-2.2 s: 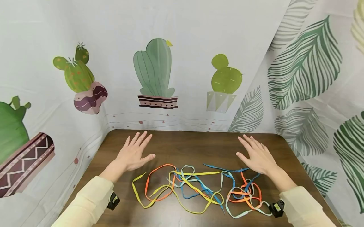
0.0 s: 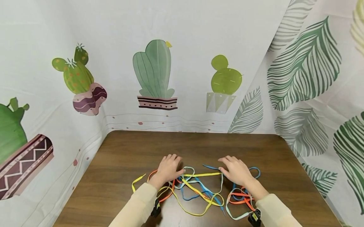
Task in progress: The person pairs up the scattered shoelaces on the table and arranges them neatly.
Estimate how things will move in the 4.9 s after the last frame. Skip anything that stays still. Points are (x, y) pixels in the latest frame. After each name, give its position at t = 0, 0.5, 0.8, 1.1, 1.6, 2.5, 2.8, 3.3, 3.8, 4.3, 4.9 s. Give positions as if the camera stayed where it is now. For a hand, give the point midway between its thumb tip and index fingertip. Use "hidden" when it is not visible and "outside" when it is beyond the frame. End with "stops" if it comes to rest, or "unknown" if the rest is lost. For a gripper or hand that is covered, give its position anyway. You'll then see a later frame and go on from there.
mint green shoelace: (196, 181) (196, 181) (196, 181) (195, 181) (196, 177) (196, 169) (198, 165) (194, 161) (193, 158) (193, 156) (195, 155)
left hand: (184, 166) (185, 171) (184, 172) (183, 170) (187, 165) (186, 165) (182, 163) (176, 162) (168, 162) (159, 159) (150, 156)
right hand: (221, 165) (214, 167) (212, 168) (208, 168) (201, 169) (200, 170) (204, 167) (213, 162) (226, 157) (237, 155) (244, 156)

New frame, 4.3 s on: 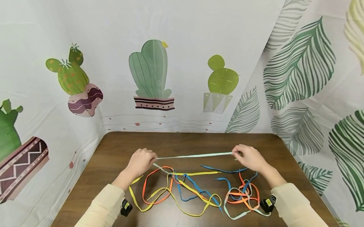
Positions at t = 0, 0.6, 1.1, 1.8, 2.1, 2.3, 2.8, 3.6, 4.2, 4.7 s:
mint green shoelace: (191, 156) (192, 155) (193, 153) (192, 149) (192, 147) (192, 145) (193, 141) (193, 142) (193, 146) (194, 146)
left hand: (156, 160) (147, 157) (141, 153) (136, 146) (135, 144) (134, 142) (134, 138) (137, 135) (142, 138) (143, 139)
right hand: (234, 155) (241, 155) (247, 154) (251, 152) (251, 150) (251, 148) (253, 143) (250, 136) (247, 138) (245, 142)

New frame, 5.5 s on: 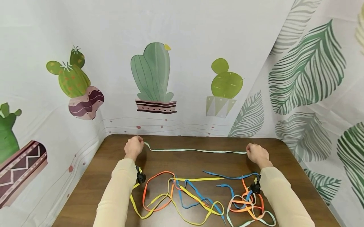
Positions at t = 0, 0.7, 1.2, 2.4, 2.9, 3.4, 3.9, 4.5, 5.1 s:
mint green shoelace: (248, 204) (248, 204) (248, 204) (248, 204) (248, 204) (240, 203) (243, 199) (244, 192) (243, 190)
left hand: (143, 142) (142, 146) (144, 148) (155, 157) (160, 162) (166, 167) (177, 173) (191, 180) (208, 187)
right hand: (250, 152) (255, 154) (254, 157) (243, 184) (238, 196) (239, 198) (238, 190) (239, 180) (238, 173)

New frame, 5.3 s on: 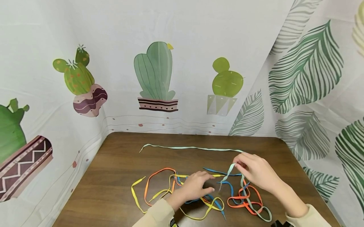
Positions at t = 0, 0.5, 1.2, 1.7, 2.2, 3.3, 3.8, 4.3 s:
mint green shoelace: (242, 182) (241, 180) (238, 177) (238, 175) (235, 169) (220, 171) (212, 171) (205, 169)
left hand: (216, 184) (226, 184) (215, 181) (203, 176) (187, 171) (155, 165) (145, 162) (139, 160)
right hand: (237, 166) (236, 165) (240, 166) (241, 170) (244, 171) (252, 178) (257, 179) (258, 180)

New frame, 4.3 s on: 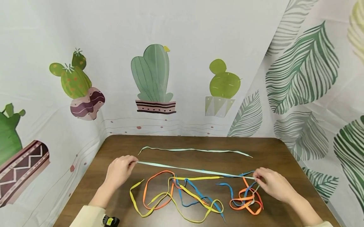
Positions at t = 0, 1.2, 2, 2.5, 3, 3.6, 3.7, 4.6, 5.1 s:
mint green shoelace: (204, 172) (197, 170) (195, 168) (195, 162) (195, 154) stops
left hand: (137, 163) (126, 163) (126, 163) (127, 157) (130, 151) (132, 148) (133, 147) (136, 145) (138, 145)
right hand: (257, 181) (263, 179) (265, 173) (264, 165) (262, 159) (259, 152) (258, 151) (254, 149) (253, 150)

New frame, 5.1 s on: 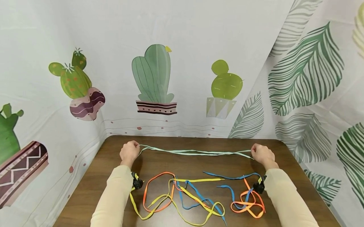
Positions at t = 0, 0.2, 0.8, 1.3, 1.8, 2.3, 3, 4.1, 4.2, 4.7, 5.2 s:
left hand: (139, 146) (140, 149) (143, 154) (140, 154) (139, 151) (140, 149) (145, 148) (154, 172) (154, 175) (153, 181) (152, 182)
right hand: (255, 152) (255, 153) (254, 159) (255, 159) (256, 160) (257, 158) (255, 157) (244, 162) (242, 163) (233, 166) (221, 168)

